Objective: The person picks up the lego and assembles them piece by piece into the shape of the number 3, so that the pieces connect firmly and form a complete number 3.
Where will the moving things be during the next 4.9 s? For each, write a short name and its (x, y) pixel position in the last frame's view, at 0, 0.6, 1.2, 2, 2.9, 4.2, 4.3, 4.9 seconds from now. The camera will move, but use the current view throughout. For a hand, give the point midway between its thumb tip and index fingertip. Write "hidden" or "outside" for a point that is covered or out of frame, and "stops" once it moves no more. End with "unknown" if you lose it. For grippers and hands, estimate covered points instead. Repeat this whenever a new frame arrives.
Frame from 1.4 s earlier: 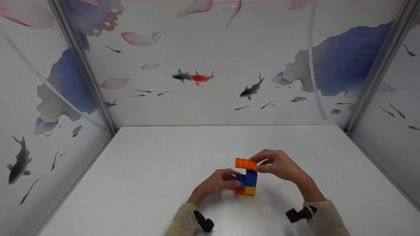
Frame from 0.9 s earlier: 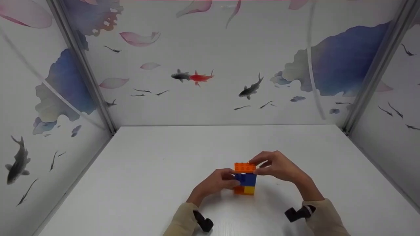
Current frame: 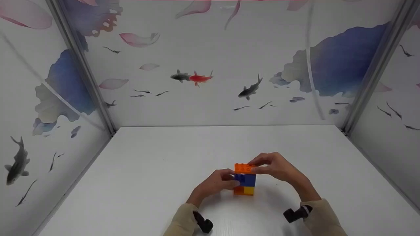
flat orange lego brick: (245, 168) (245, 169) (245, 169) (239, 155) (241, 146) (239, 151) (239, 152) (237, 155)
blue, yellow and orange lego assembly: (246, 184) (246, 184) (246, 184) (243, 172) (244, 164) (242, 167) (242, 168) (241, 171)
left hand: (242, 179) (243, 180) (242, 179) (239, 166) (239, 166) (237, 169) (237, 170) (237, 173)

